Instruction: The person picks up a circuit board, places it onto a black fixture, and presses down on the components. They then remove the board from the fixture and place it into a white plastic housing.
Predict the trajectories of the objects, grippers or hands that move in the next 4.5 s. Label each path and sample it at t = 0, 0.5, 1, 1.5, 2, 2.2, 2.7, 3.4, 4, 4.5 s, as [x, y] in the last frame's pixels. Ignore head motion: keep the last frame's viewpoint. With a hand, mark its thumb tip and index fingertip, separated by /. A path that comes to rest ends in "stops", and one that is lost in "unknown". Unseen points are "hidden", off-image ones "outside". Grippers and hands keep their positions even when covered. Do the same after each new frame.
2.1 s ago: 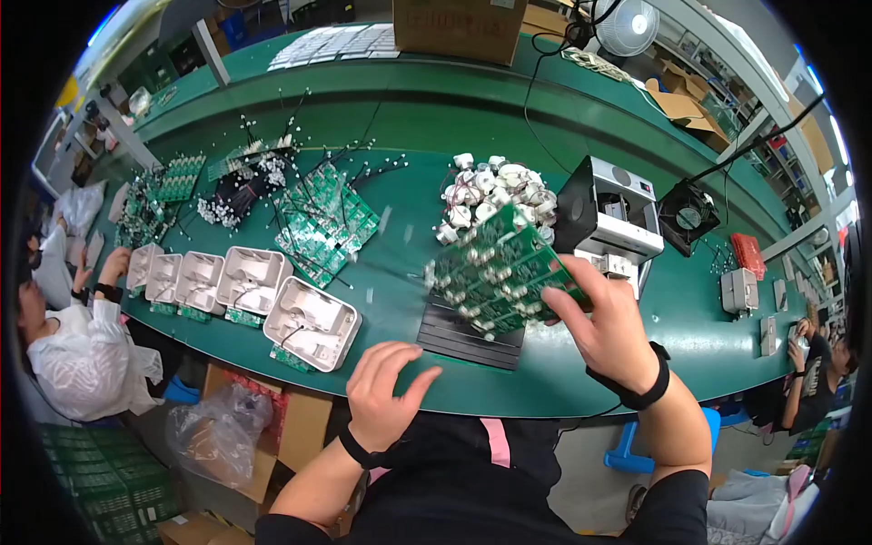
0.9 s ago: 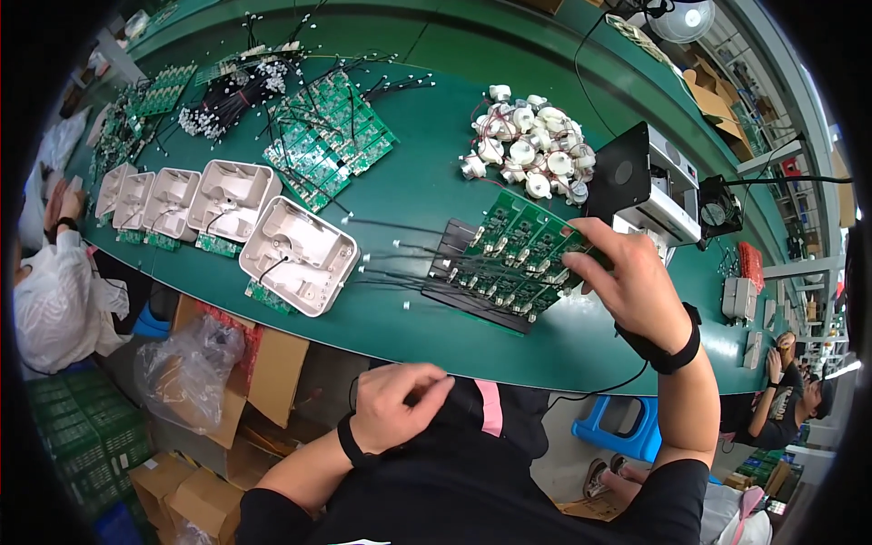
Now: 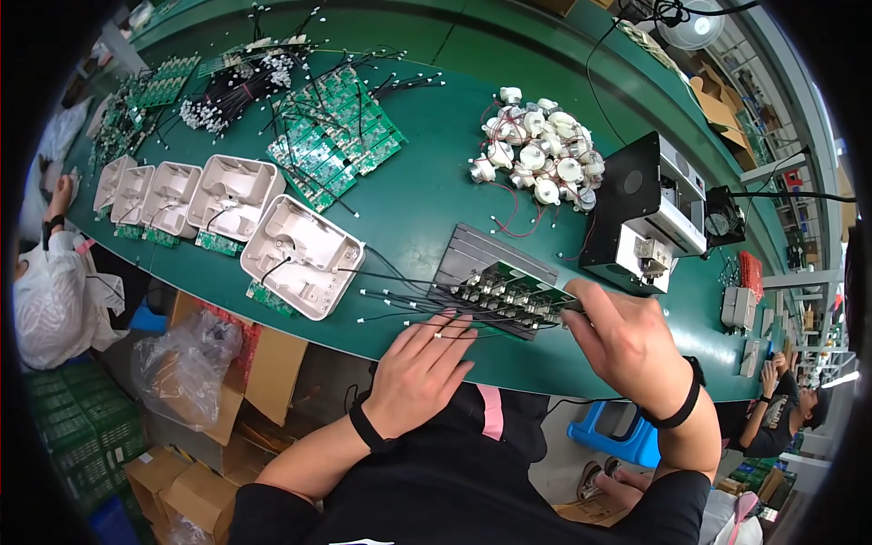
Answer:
green circuit board panel with wires: [515, 296] [511, 273] [522, 276] [478, 257] [524, 327] [559, 266] [497, 297] [505, 276] [519, 269] [520, 272]
left hand: [464, 364]/[470, 334] [466, 368]/[470, 335] [462, 364]/[468, 333] [491, 316]/[507, 285] [494, 364]/[520, 334] [431, 312]/[425, 280] [452, 359]/[456, 330] [452, 347]/[440, 299] [448, 323]/[426, 270] [464, 306]/[459, 275]
right hand: [568, 325]/[571, 292] [522, 263]/[559, 243] [533, 228]/[559, 220] [545, 337]/[541, 346] [535, 328]/[550, 275] [581, 242]/[608, 219] [509, 290]/[539, 277] [510, 237]/[530, 212] [517, 250]/[536, 231] [533, 255]/[538, 226]

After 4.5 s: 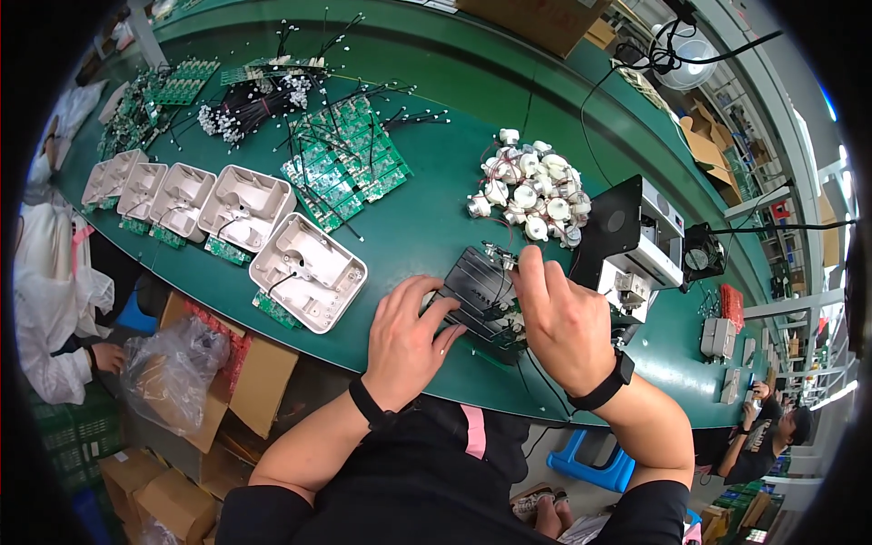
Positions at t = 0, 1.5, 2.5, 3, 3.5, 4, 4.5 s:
green circuit board panel with wires: [510, 300] [529, 294] [492, 295] [483, 292] [374, 455] [265, 479] [248, 455]
black slotted fixture: [484, 301] [490, 304] [498, 314] stops
left hand: [454, 330]/[452, 301] [456, 326]/[451, 292] [530, 292]/[535, 276] [501, 266]/[516, 269] [357, 410]/[388, 401] [230, 478]/[241, 467] [228, 481]/[237, 476]
right hand: [521, 284]/[528, 259] [541, 240]/[553, 221] [504, 222]/[516, 204] [546, 176]/[559, 160] [354, 467]/[348, 449] [370, 418]/[361, 399] [435, 399]/[434, 387]

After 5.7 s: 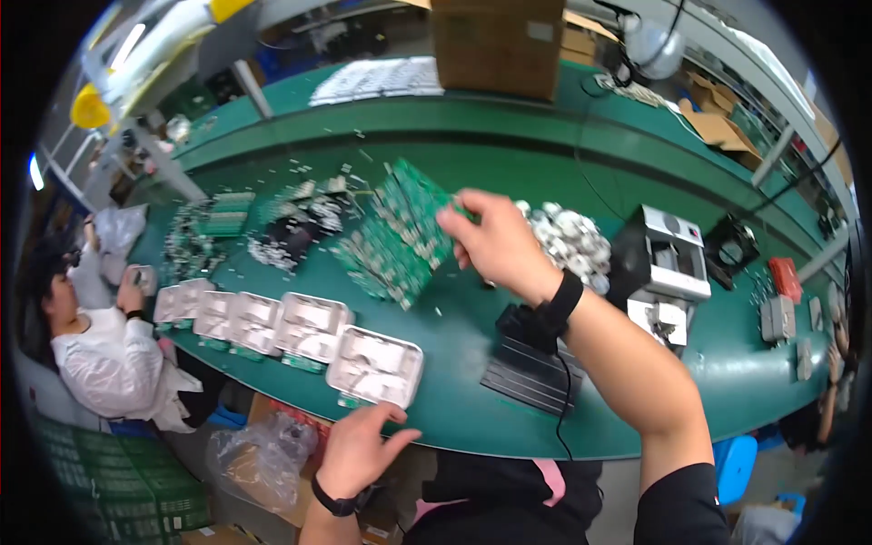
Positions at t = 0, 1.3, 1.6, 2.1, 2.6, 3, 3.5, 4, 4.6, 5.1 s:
green circuit board panel with wires: [402, 232] [677, 340] [713, 356] [723, 358] [733, 372] [736, 394] [712, 401] [716, 393] [623, 329] [594, 352]
black slotted fixture: [533, 375] [539, 371] [548, 247] [467, 127] [593, 327] [583, 380] stops
thin green board edge strip: hidden hidden hidden [516, 405] [521, 415] [525, 423] [531, 433] [475, 140] hidden hidden
left hand: [415, 436]/[399, 420] [495, 407]/[517, 333] [505, 292]/[494, 212] [442, 116]/[466, 139] [533, 365]/[531, 286] [494, 422]/[502, 380] [487, 459]/[492, 441] [487, 291]/[462, 249] [542, 466]/[551, 423] [543, 473]/[553, 427]
right hand: [437, 221]/[447, 226] [721, 363]/[715, 351] [740, 384]/[738, 372] [748, 382]/[751, 372] [759, 403]/[758, 388] [757, 427]/[758, 412] [743, 430]/[741, 416] [747, 418]/[746, 401] [664, 344]/[662, 332] [633, 358]/[637, 347]

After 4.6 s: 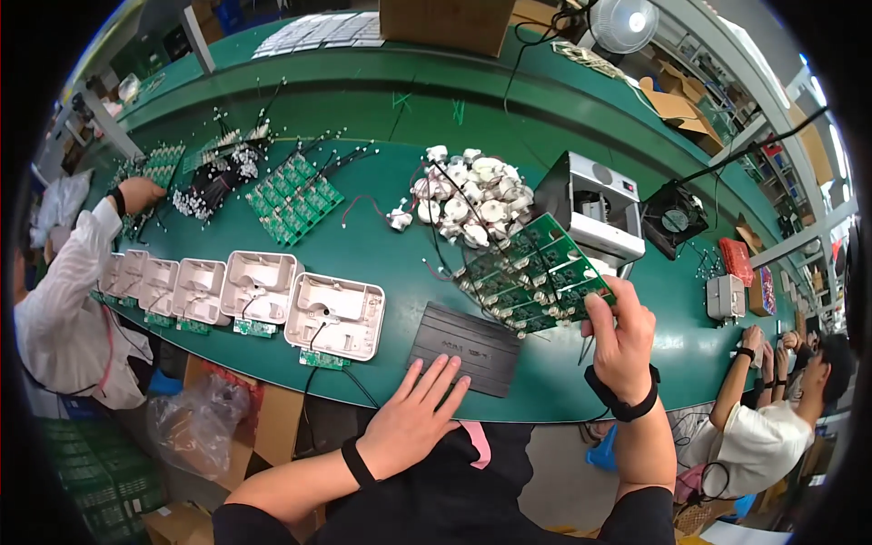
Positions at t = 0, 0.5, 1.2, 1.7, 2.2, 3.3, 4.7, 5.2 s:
green circuit board panel with wires: [537, 277] [507, 303] [454, 309] [477, 290] [461, 319] [431, 333] [484, 371] [472, 305]
right hand: [587, 298]/[585, 285] [552, 312]/[556, 299] [485, 315]/[505, 278] [479, 271]/[512, 255] [464, 327]/[493, 302] [486, 385]/[484, 375] [500, 353]/[506, 327] [492, 297]/[498, 273]

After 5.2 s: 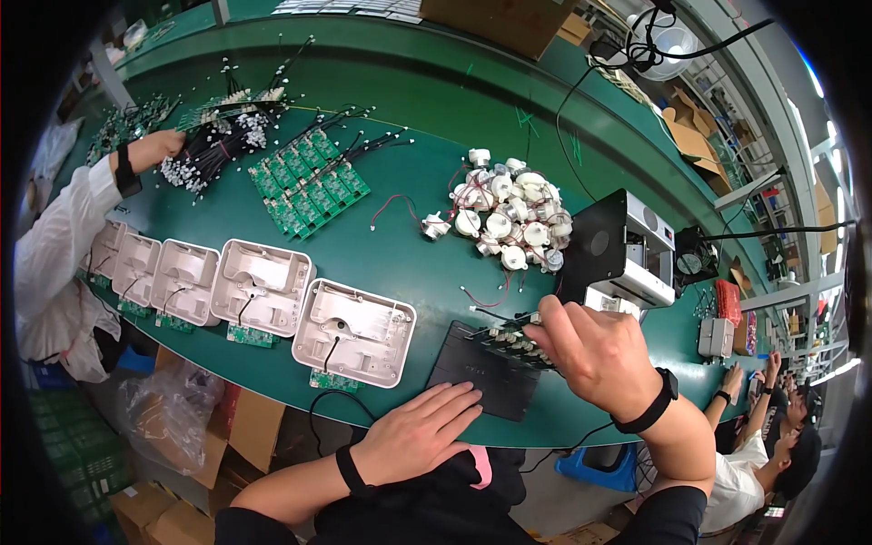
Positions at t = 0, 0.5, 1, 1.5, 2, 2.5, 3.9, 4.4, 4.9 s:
green circuit board panel with wires: [515, 341] [511, 345] [507, 343] [512, 333] [518, 326] [555, 337] [501, 345] [510, 318] [474, 422]
left hand: [468, 450]/[477, 409] [467, 449]/[477, 409] [468, 448]/[477, 410] [464, 442]/[473, 408] [454, 447]/[464, 419] [451, 448]/[457, 409] [513, 347]/[514, 329] [477, 306]/[481, 299] [446, 362]/[478, 371]
right hand: [536, 334]/[549, 313] [535, 336]/[545, 315] [532, 336]/[541, 311] [521, 330]/[541, 304] [509, 290]/[535, 275] [556, 299]/[584, 284] [481, 278]/[505, 264] [565, 274]/[582, 262] [456, 433]/[465, 411]

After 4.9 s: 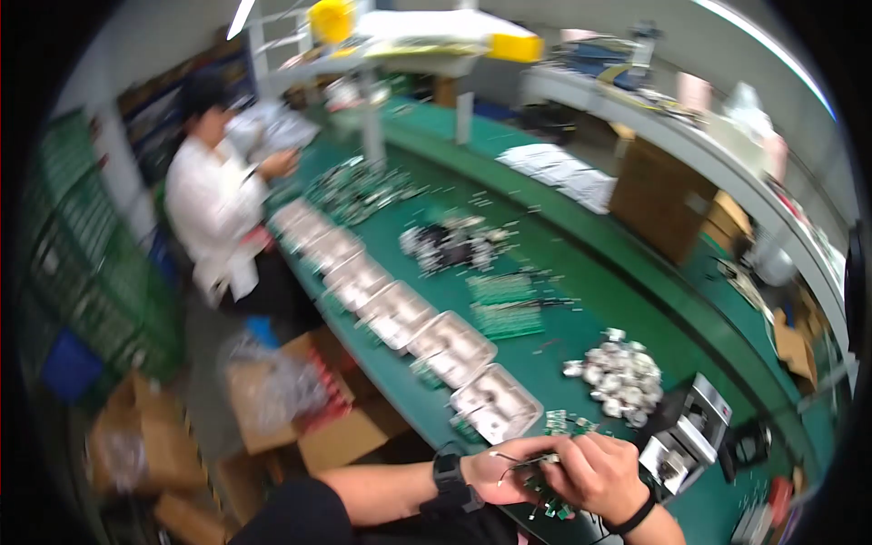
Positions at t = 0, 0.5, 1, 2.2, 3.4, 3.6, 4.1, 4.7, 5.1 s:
green circuit board panel with wires: [550, 477] [361, 502] [255, 486] hidden hidden hidden hidden hidden hidden
green circuit board panel with wires: [505, 305] [505, 305] [505, 305] [491, 308] [609, 470] [597, 457] [575, 467] [577, 462] [625, 460]
left hand: [550, 438]/[567, 450] [362, 494]/[377, 496] [237, 482]/[248, 477] [471, 315]/[466, 269] [527, 514]/[551, 489] [519, 517]/[541, 494] [518, 519]/[537, 497] [515, 513]/[534, 498] [528, 514]/[546, 492]
right hand: [541, 471]/[554, 457] [354, 524]/[348, 495] [462, 504]/[470, 471] [572, 502]/[594, 483] [627, 478]/[644, 461] [613, 468]/[629, 448] [592, 480]/[607, 458] [589, 473]/[613, 454] [636, 470]/[649, 456]

